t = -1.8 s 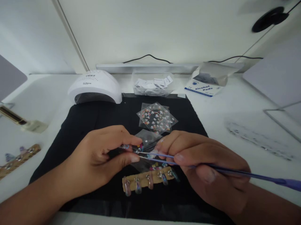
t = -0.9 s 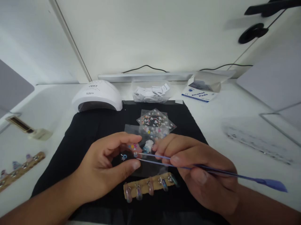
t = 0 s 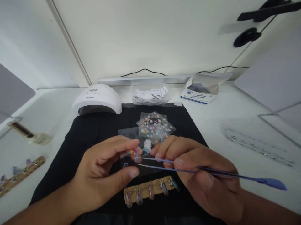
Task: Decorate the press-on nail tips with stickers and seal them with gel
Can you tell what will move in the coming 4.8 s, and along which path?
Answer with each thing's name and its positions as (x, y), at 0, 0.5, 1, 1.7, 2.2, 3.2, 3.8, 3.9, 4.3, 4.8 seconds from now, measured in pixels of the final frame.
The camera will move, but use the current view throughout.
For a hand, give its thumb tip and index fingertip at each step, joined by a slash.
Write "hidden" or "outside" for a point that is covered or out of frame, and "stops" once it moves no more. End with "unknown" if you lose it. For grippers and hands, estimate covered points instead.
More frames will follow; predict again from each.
purple tweezers: (213, 171) (217, 172) (221, 181) (222, 182) (220, 184) (209, 168) (204, 171) (204, 171) (203, 169) (199, 168)
clear sticker sheet with colorful designs: (140, 151) (143, 153) (144, 152) (145, 154) (143, 159) (143, 158) (143, 161) (143, 161) (142, 162) (140, 162)
left hand: (136, 168)/(144, 143) (135, 167)/(146, 150) (136, 165)/(147, 151) (137, 170)/(143, 160) (136, 168)/(141, 154) (133, 161)/(144, 159) (135, 165)/(143, 165) (134, 164)/(144, 165) (134, 165)/(144, 165) (134, 168)/(143, 160)
right hand: (202, 176)/(174, 169) (209, 177)/(178, 171) (215, 192)/(180, 180) (210, 190)/(179, 180) (203, 193)/(173, 186) (197, 167)/(173, 167) (195, 173)/(168, 175) (194, 174)/(168, 176) (190, 170)/(167, 163) (186, 169)/(167, 174)

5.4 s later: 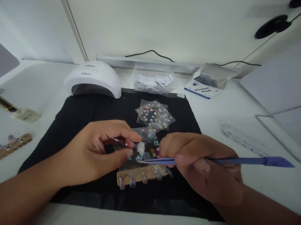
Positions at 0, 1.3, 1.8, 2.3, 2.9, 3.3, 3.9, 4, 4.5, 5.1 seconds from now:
purple tweezers: (216, 162) (215, 158) (206, 157) (194, 159) (196, 148) (196, 147) (195, 148) (194, 148) (194, 148) (190, 167)
clear sticker sheet with colorful designs: (140, 149) (140, 147) (139, 143) (131, 133) (124, 125) stops
small blue sticker: (139, 159) (138, 152) (134, 150) (129, 153) (131, 154) (131, 152) (130, 153) (130, 153) (130, 155) (117, 170)
left hand: (130, 148)/(143, 144) (129, 147)/(141, 142) (129, 144)/(139, 138) unknown
right hand: (199, 163)/(177, 166) (194, 157)/(174, 154) (183, 150)/(168, 149) (176, 151)/(162, 153) (180, 143)/(166, 146) (176, 144)/(163, 146) (180, 145)/(164, 149) (179, 144)/(163, 148) (176, 145)/(163, 146) (162, 157)/(148, 163)

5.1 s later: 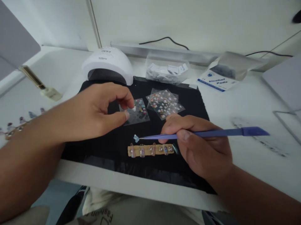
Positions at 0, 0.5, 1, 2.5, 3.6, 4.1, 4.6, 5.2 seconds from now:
purple tweezers: (205, 134) (188, 137) (198, 157) (185, 151) stops
small blue sticker: (136, 138) (129, 147) (129, 150) stops
left hand: (125, 114)/(129, 112) (129, 156)/(130, 142) (130, 157)/(129, 146) (131, 152)/(128, 151) (132, 152)/(128, 151) (132, 153)/(128, 151) (131, 152)/(128, 151) (132, 154)/(131, 150)
right hand: (177, 129)/(165, 133) (161, 136)/(151, 143) (168, 148)/(155, 153) (163, 147)/(151, 150) stops

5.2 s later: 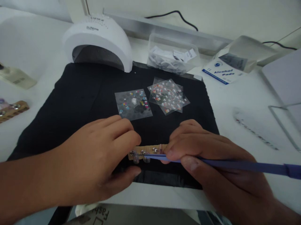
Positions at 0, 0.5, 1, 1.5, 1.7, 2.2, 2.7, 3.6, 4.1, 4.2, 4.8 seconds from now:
purple tweezers: (223, 164) (226, 164) (226, 165) (224, 158) (225, 150) (234, 150) hidden hidden hidden hidden (244, 140)
small blue sticker: (136, 156) (136, 155) (136, 155) (136, 155) (139, 156) (144, 168) (150, 159) (165, 149) (163, 148) (162, 148) (151, 156)
wooden holder strip with press-on nail tips: (155, 151) (156, 151) (156, 151) (155, 151) (154, 151) (154, 151) (154, 151) (165, 155) (164, 155) (163, 154) (157, 152)
left hand: (135, 158)/(133, 153) (138, 161)/(133, 159) (137, 159)/(135, 158) (134, 155)/(141, 150) (136, 160)/(146, 148) (135, 158)/(146, 165) (143, 154)/(150, 162) (145, 154)/(157, 149) (147, 159)/(158, 146) (145, 158)/(157, 146) (135, 163)/(136, 138)
right hand: (177, 154)/(168, 162) (177, 154)/(168, 162) (176, 153)/(167, 162) (181, 149)/(172, 161) (192, 143)/(176, 152) (210, 147)/(191, 159) unknown

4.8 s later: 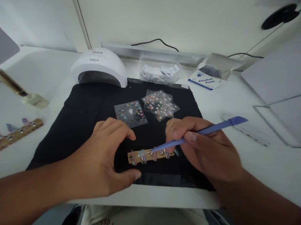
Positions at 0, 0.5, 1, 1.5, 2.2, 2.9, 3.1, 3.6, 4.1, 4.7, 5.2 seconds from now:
purple tweezers: (198, 134) (170, 119) (156, 117) (154, 116) (154, 117) stops
small blue sticker: (142, 153) (134, 151) (133, 155) (133, 155) (134, 157) (135, 158) (135, 158) (135, 158) (135, 158) (135, 159) hidden
left hand: (134, 165)/(133, 142) (134, 162)/(130, 154) (133, 161)/(130, 157) (133, 164)/(131, 154) (132, 165)/(134, 162) (120, 153)/(134, 161) (121, 152)/(136, 160) (121, 154)/(126, 168) (121, 154)/(137, 161) (123, 155)/(124, 169) (129, 156)/(134, 164)
right hand: (185, 130)/(175, 138) (158, 121)/(154, 130) (145, 122)/(144, 131) (144, 123)/(144, 131) stops

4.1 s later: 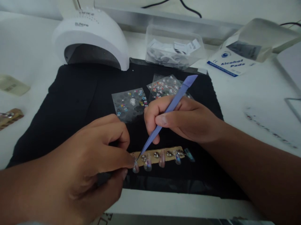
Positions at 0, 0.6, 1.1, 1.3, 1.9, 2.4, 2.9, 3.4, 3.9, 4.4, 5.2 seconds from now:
purple tweezers: (167, 114) (166, 114) (166, 114) (166, 114) (178, 107) hidden (217, 180) (231, 180) (236, 190) (230, 186) (243, 189)
left hand: (118, 159)/(139, 170) (121, 160)/(121, 180) (128, 161)/(135, 172) (128, 161)/(133, 171) (126, 158)/(139, 167) (126, 154)/(139, 168) (125, 153)/(137, 167) (127, 152)/(140, 165) (129, 153)/(139, 167) (137, 156)/(139, 168) (126, 156)/(140, 174)
right hand: (151, 122)/(153, 130) (150, 123)/(151, 131) (150, 122)/(150, 131) (150, 123)/(151, 132) (159, 113)/(162, 123) unknown

